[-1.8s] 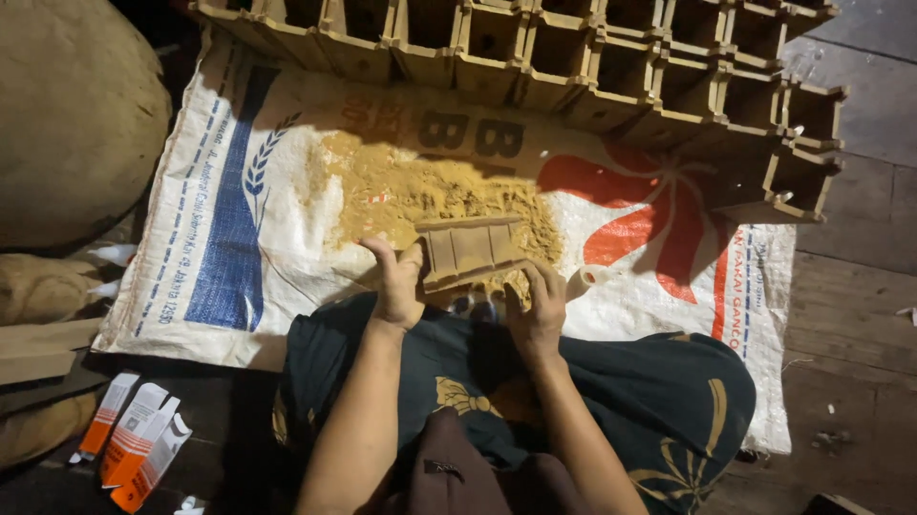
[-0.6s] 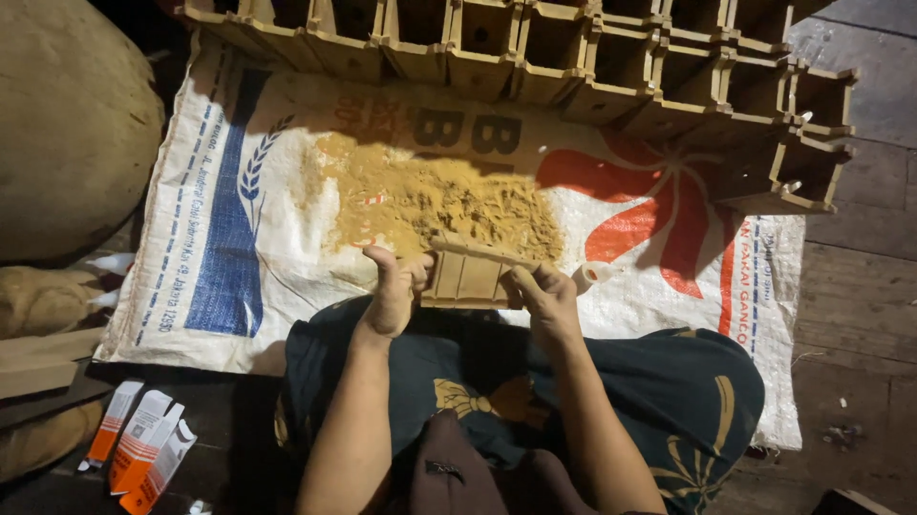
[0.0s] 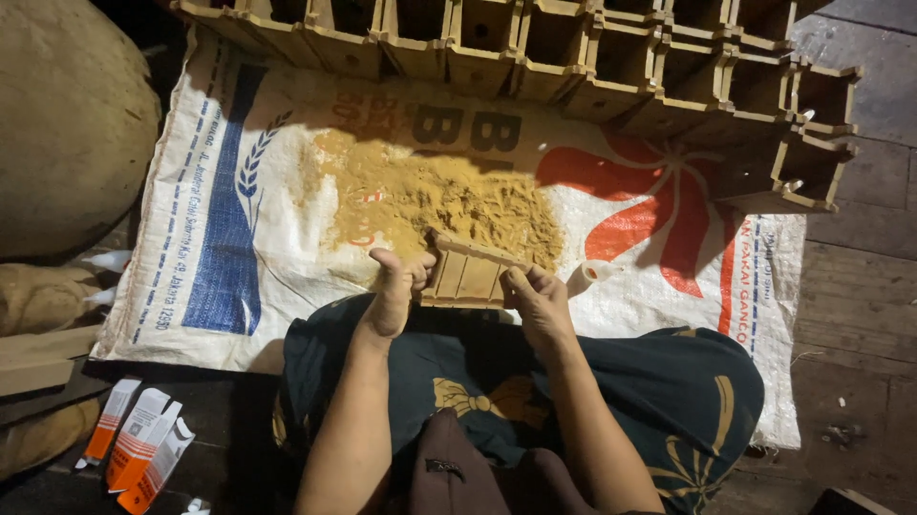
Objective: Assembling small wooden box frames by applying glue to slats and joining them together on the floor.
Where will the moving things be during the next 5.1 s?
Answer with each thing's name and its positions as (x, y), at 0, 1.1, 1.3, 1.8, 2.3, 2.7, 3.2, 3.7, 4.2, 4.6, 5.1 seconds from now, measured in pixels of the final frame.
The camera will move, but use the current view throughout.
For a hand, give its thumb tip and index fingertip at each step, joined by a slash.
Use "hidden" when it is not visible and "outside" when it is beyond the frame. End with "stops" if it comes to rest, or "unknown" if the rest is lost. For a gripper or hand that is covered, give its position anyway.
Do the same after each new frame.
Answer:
wooden box frame: (470, 275) (462, 265) (448, 251) (463, 270) (453, 272) (440, 277) (443, 255) (453, 241) (446, 253) (460, 273) (502, 256)
left hand: (370, 252)/(405, 282) (450, 271)/(444, 252) (431, 247)/(426, 235) (355, 225)/(428, 238) (364, 232)/(424, 241) (394, 228)/(435, 241) (443, 275)/(447, 240) (459, 278)/(467, 246) (445, 303)/(458, 247) (460, 300)/(473, 302) (488, 313)/(479, 328)
right hand: (505, 266)/(505, 278) (516, 272)/(521, 250) (488, 286)/(492, 253) (499, 271)/(494, 267) (487, 289)/(494, 295) (457, 302)/(467, 305) (464, 294)/(465, 298) (498, 284)/(502, 272) (493, 281)/(495, 271) (525, 254)/(510, 245) (516, 297)/(551, 266)

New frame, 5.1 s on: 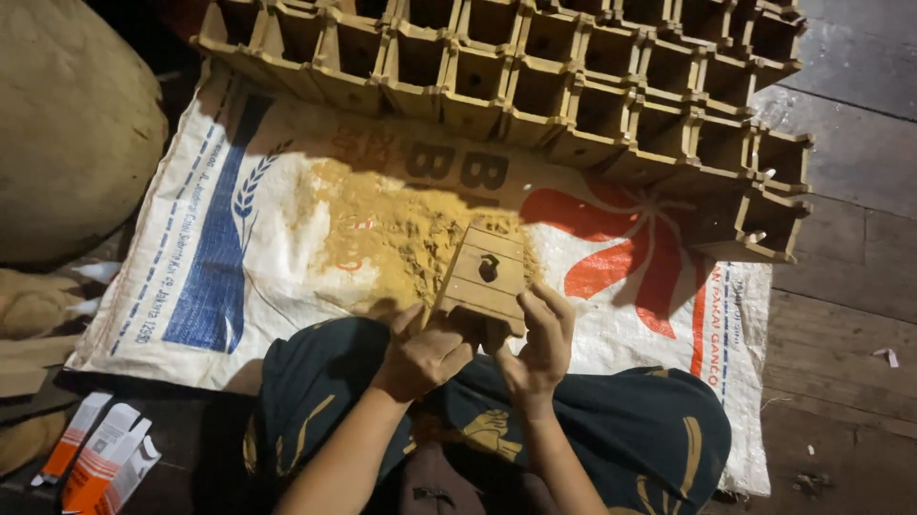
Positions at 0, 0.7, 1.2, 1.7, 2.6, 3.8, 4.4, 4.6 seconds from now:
wooden box frame: (483, 282) (483, 278) (445, 266) (457, 269) (448, 304) (396, 273) (400, 275) (403, 278)
left hand: (467, 336)/(458, 351) (462, 333)/(466, 339) (417, 306)/(400, 297) (426, 308)/(405, 292) (372, 277)/(401, 247) (354, 245)/(342, 226) (347, 241)/(390, 219) (330, 250)/(392, 221)
right hand: (494, 322)/(527, 294) (493, 321)/(529, 297) (515, 294)/(504, 271) (472, 309)/(481, 309) (525, 281)/(508, 311) (479, 315)/(484, 304) (481, 310)/(490, 312) (484, 310)/(489, 310)

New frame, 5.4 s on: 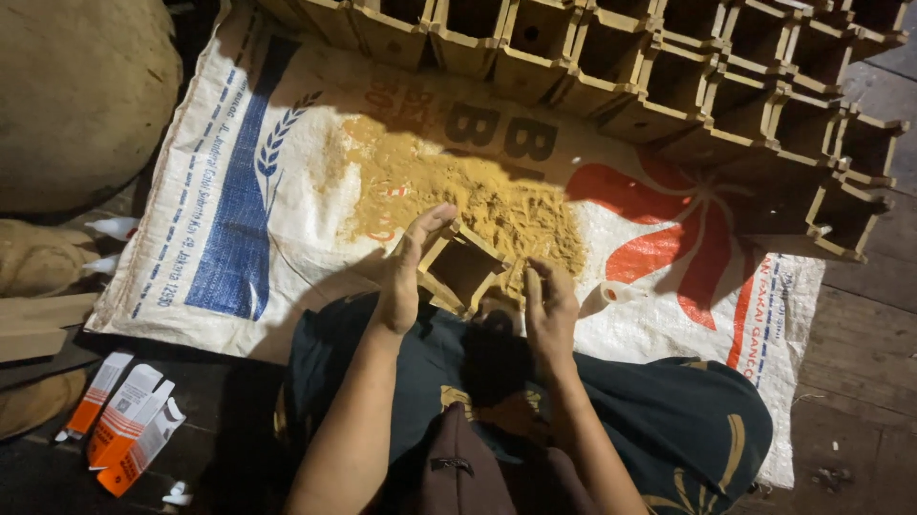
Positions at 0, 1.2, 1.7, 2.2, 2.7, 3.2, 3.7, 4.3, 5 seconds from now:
wooden box frame: (461, 267) (526, 257) (517, 263) (469, 236) (470, 236) (484, 242) (478, 237) stops
small white glue bottle: (603, 295) (603, 295) (603, 295) (603, 295) (603, 295) (603, 295) (603, 295) (610, 295) (505, 311)
left hand: (405, 235)/(448, 205) (423, 236)/(417, 231) (490, 333)/(453, 216) (451, 267)/(445, 201) (451, 246)/(450, 202) (468, 249)/(465, 211) (459, 259)/(453, 208) (453, 273)/(448, 203) (449, 261)/(449, 203)
right hand: (530, 269)/(529, 257) (564, 258)/(571, 215) (554, 259)/(555, 223) (540, 279)/(536, 272) (530, 282)/(526, 283) (483, 290)/(479, 291) (473, 323)/(455, 310) (585, 290)/(629, 283) (504, 315)/(511, 302)

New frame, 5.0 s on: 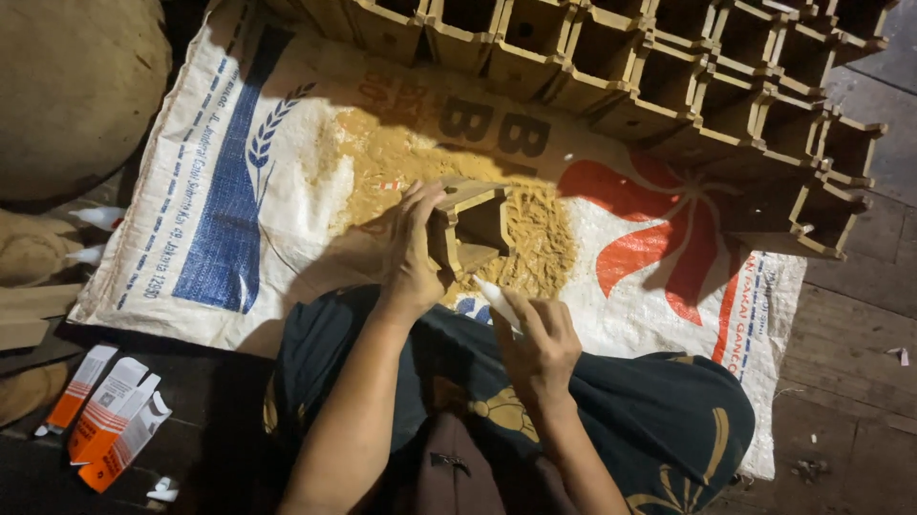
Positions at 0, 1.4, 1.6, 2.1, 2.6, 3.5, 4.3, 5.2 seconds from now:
wooden box frame: (468, 226) (469, 225) (470, 224) (469, 225) (470, 225) (463, 223) (328, 190) (244, 92)
small white glue bottle: (499, 302) (484, 305) (484, 304) (484, 303) (485, 303) (487, 298) (604, 287) (597, 285)
left hand: (444, 252)/(445, 193) (445, 234)/(446, 193) (445, 236)/(446, 193) (450, 236)/(446, 194) (449, 239)/(447, 195) (454, 239)/(447, 192) (397, 209)/(291, 191) (256, 151)/(214, 94)
right hand: (498, 306)/(505, 292) (491, 311)/(490, 300) (491, 312)/(488, 300) (491, 313)/(491, 303) (492, 313)/(491, 302) (497, 317)/(493, 298) (595, 284)/(607, 280) (594, 280)/(584, 291)

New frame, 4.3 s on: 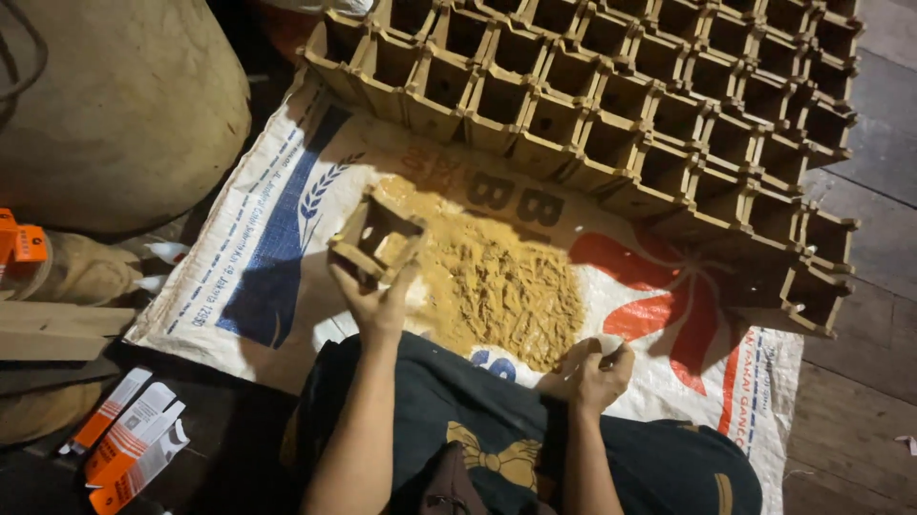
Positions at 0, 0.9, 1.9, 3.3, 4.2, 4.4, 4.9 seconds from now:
wooden box frame: (378, 237) (324, 165) (318, 107) (299, 155) (325, 98) stops
left hand: (427, 260)/(336, 238) (312, 203)/(284, 156) (353, 130)/(272, 127) (321, 193)/(249, 148) (355, 126)/(297, 74) (367, 138)/(302, 98) (494, 329)/(486, 287)
right hand: (599, 345)/(610, 342) (598, 337)/(589, 346) (589, 339)/(588, 343) (593, 339)/(604, 343) (596, 342)/(606, 337) (594, 343)/(606, 335) (711, 362)/(755, 354)

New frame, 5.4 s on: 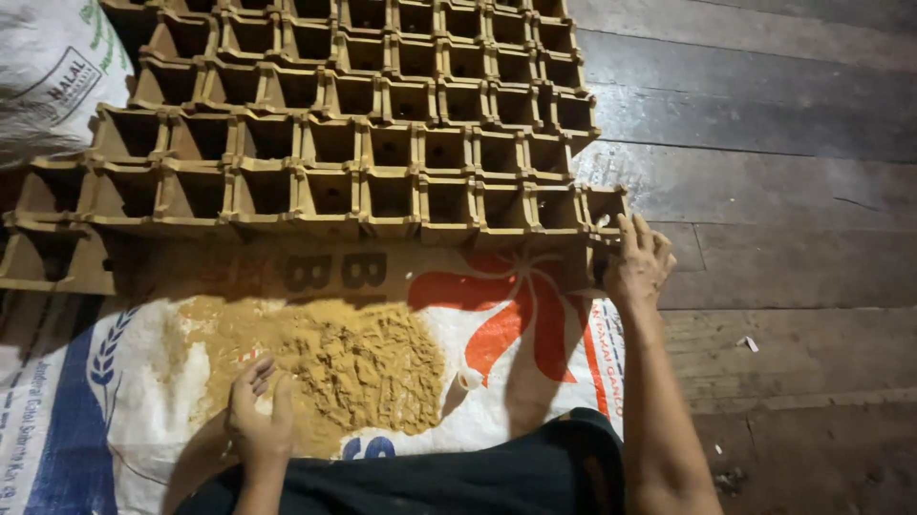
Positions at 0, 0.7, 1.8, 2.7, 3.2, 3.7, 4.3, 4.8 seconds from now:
pair of wooden box frames: (523, 153) (523, 153) (517, 149) (623, 260) (589, 321) stops
pair of wooden box frames: (608, 233) (612, 230) (607, 196) (607, 196) (607, 196) (626, 197) (575, 133) (535, 156)
right hand: (620, 267)/(622, 216) (630, 243)/(614, 224) (496, 158)/(531, 186) (649, 256)/(656, 276) (661, 269)/(654, 261) (636, 222)/(643, 214) (576, 112)/(586, 130) (523, 155)/(539, 167)

